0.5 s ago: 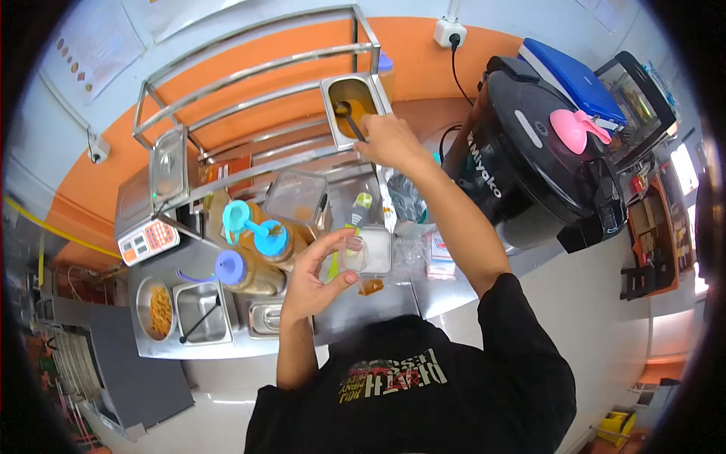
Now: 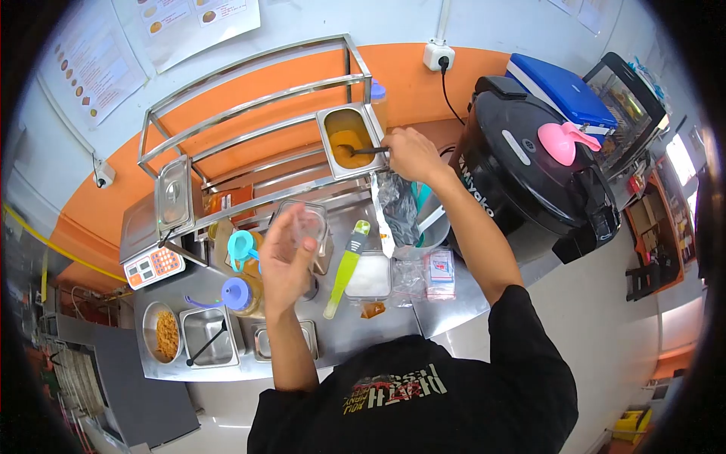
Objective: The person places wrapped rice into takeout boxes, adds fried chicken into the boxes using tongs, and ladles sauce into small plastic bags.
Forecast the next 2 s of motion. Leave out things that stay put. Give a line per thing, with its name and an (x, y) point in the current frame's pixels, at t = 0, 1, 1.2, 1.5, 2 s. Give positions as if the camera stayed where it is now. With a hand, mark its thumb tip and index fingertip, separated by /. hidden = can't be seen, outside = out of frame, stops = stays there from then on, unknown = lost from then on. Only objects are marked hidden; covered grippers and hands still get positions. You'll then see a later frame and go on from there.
black sauce ladle: (362, 151) (359, 152) (363, 147) (370, 144) (382, 143)
small clear plastic sauce cup: (304, 228) (299, 103) (298, 109) (316, 125) (326, 137)
left hand: (314, 237)/(297, 204) (308, 93)/(294, 93) (310, 100)/(298, 99) (334, 130)/(322, 120) (342, 154)/(333, 134)
right hand: (395, 153)/(388, 149) (383, 159)/(381, 154) (393, 162)/(389, 155) (410, 163)/(405, 156) (431, 155)/(425, 152)

